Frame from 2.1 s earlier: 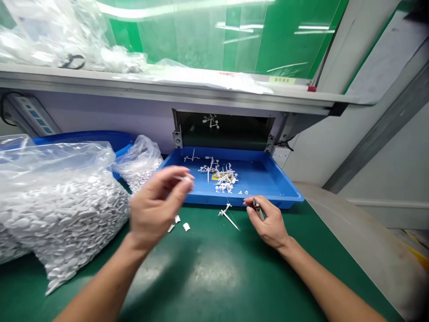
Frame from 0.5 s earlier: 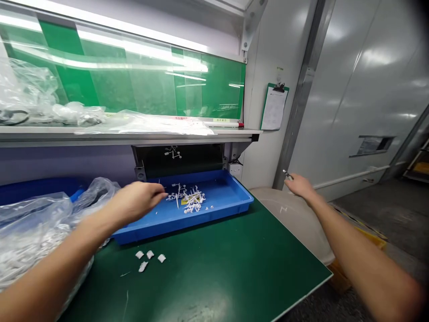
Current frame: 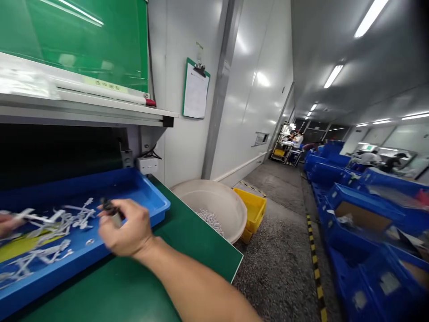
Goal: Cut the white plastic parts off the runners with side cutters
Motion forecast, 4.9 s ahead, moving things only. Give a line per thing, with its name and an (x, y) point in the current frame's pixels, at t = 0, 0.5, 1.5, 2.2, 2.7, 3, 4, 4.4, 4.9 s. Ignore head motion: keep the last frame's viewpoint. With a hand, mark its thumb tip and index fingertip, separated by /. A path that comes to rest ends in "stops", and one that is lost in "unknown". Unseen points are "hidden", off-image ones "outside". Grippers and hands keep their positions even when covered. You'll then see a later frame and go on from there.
side cutters: (158, 207) (49, 284) (62, 274) outside outside outside (30, 314) (24, 321) (37, 308)

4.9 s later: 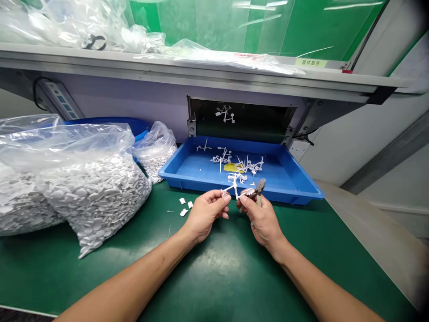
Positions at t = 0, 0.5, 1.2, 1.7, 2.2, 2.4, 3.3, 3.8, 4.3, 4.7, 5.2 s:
side cutters: (259, 191) (254, 207) (242, 208) (243, 209) (247, 197) (241, 218) (244, 207) (257, 199) (238, 210) stops
white plastic runner: (235, 188) (222, 193) (229, 212) (229, 214) (225, 230) (225, 230) (231, 224) (223, 193) (221, 191) (222, 192) (225, 192)
left hand: (232, 197)/(231, 198) (217, 187)/(221, 179) (227, 202)/(234, 198) (227, 204)/(234, 200) (223, 201)/(230, 196) (206, 178)/(211, 173) (220, 239)/(219, 227) (230, 207)/(228, 205) (220, 206)/(229, 201) (220, 206)/(228, 200) (221, 208)/(230, 203)
right hand: (242, 197)/(241, 197) (243, 208)/(239, 199) (245, 214)/(237, 204) (241, 213)/(236, 208) (243, 205)/(239, 202) (235, 222)/(228, 215) (240, 215)/(236, 216) (249, 203)/(243, 195) (239, 216)/(231, 209) stops

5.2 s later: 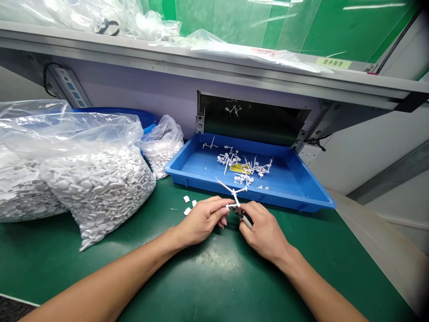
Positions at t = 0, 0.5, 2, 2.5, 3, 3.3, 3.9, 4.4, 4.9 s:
side cutters: (243, 216) (243, 217) (385, 196) (319, 214) (272, 207) (248, 206) (243, 216) (243, 220) (259, 208)
white plastic runner: (234, 194) (235, 196) (400, 187) hidden hidden hidden hidden hidden hidden
white plastic runner: (234, 108) (234, 108) (234, 108) (238, 101) (258, 176) (240, 186) (235, 195) (236, 198) (220, 197)
rectangular white plastic part: hidden hidden hidden hidden hidden hidden (226, 208) (228, 210) (204, 217)
left hand: (228, 210)/(238, 205) (229, 211)/(239, 207) (219, 132)/(222, 129) (241, 100)/(239, 100) (259, 182)/(258, 191) (234, 208)/(240, 204) (228, 210)/(236, 209) (227, 214)/(235, 208) (202, 217)/(207, 219)
right hand: (246, 222)/(236, 213) (245, 222)/(238, 217) (384, 197)/(382, 188) (319, 215)/(313, 200) (273, 214)/(261, 188) (245, 212)/(234, 193) (247, 223)/(239, 214) (246, 225)/(242, 223) (251, 213)/(247, 214)

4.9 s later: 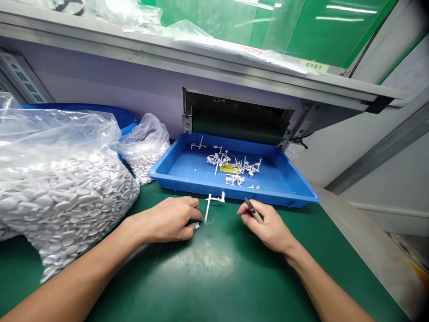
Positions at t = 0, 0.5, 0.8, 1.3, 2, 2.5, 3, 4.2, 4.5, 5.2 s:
side cutters: (253, 210) (232, 218) (245, 203) (235, 231) (234, 222) (255, 211) (201, 213) (236, 188) (225, 209) (221, 214)
white plastic runner: (212, 202) (221, 217) (228, 207) (216, 195) (221, 197) (213, 202) hidden (215, 208) (203, 205) (207, 217)
left hand: (194, 226)/(200, 227) (209, 200)/(208, 206) (225, 224)/(229, 216) (217, 209)/(220, 206) (222, 217)/(227, 214) (219, 214)/(225, 209) (133, 110)/(130, 108) (217, 217)/(221, 213) (202, 202)/(209, 195) (206, 210)/(214, 202)
right hand: (245, 217)/(241, 217) (237, 221)/(230, 217) (233, 215)/(232, 212) (237, 234)/(230, 232) (238, 229)/(235, 227) (244, 221)/(237, 218) (211, 218)/(205, 211) (232, 199)/(224, 196) (227, 213)/(220, 209) (223, 218)/(216, 212)

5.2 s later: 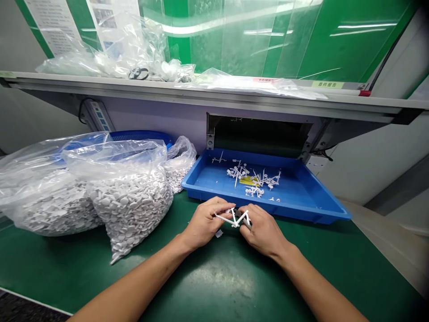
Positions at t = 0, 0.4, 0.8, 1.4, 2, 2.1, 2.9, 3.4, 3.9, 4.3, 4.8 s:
side cutters: (244, 220) (243, 217) (242, 218) (242, 225) (337, 214) (404, 207) (290, 194) (300, 196) (272, 209) stops
white plastic runner: (234, 219) (235, 223) (234, 225) (214, 251) (289, 215) (377, 211) hidden hidden hidden hidden hidden
white plastic runner: hidden hidden hidden hidden hidden hidden (245, 167) (258, 169) (253, 211) (253, 238) (249, 237)
small white plastic part: hidden hidden hidden (211, 184) (145, 130) hidden hidden hidden hidden hidden hidden
left hand: (232, 214)/(238, 208) (233, 214)/(235, 208) (232, 216)/(237, 212) (205, 186)/(212, 174) (148, 133)/(155, 135) (223, 166)/(222, 168) (246, 168)/(239, 170) (264, 178)/(257, 169) (258, 208)/(257, 204) (252, 214)/(250, 211) (248, 222)/(254, 222)
right hand: (246, 224)/(239, 218) (245, 223)/(241, 219) (246, 223)/(240, 219) (242, 239)/(230, 226) (319, 215)/(312, 207) (397, 217)/(396, 205) (293, 200)/(286, 190) (290, 198)/(286, 185) (267, 216)/(262, 207) (264, 219)/(261, 218) (268, 216)/(264, 214)

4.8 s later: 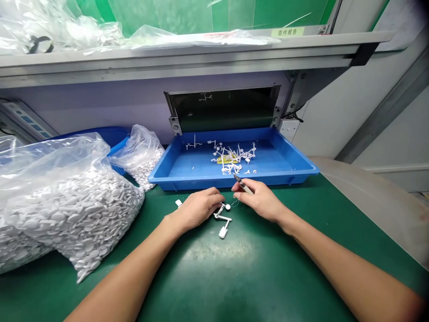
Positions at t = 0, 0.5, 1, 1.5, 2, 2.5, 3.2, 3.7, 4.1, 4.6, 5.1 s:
side cutters: (242, 185) (237, 198) (229, 198) (234, 202) (248, 208) (227, 216) (246, 189) (230, 203) stops
white plastic runner: (223, 218) (222, 201) (223, 204) (227, 211) (235, 246) (233, 229) (242, 224) (225, 212) (222, 207) (204, 192) (207, 194)
left hand: (220, 204)/(228, 202) (219, 197)/(222, 193) (218, 200)/(221, 195) (220, 201)/(222, 197) (119, 167)/(129, 152) (148, 208)/(156, 205) (234, 226)/(236, 229) (230, 217)/(232, 224) (227, 210)/(230, 215) (217, 206)/(219, 204) (217, 210)/(221, 211)
right hand: (238, 193)/(235, 192) (238, 204)/(229, 196) (236, 207)/(228, 200) (236, 206)/(231, 205) (245, 221)/(239, 216) (239, 228)/(237, 228) (247, 201)/(243, 198) (232, 210)/(232, 216) (231, 212)/(226, 213) (242, 210)/(233, 203) (241, 212)/(235, 207)

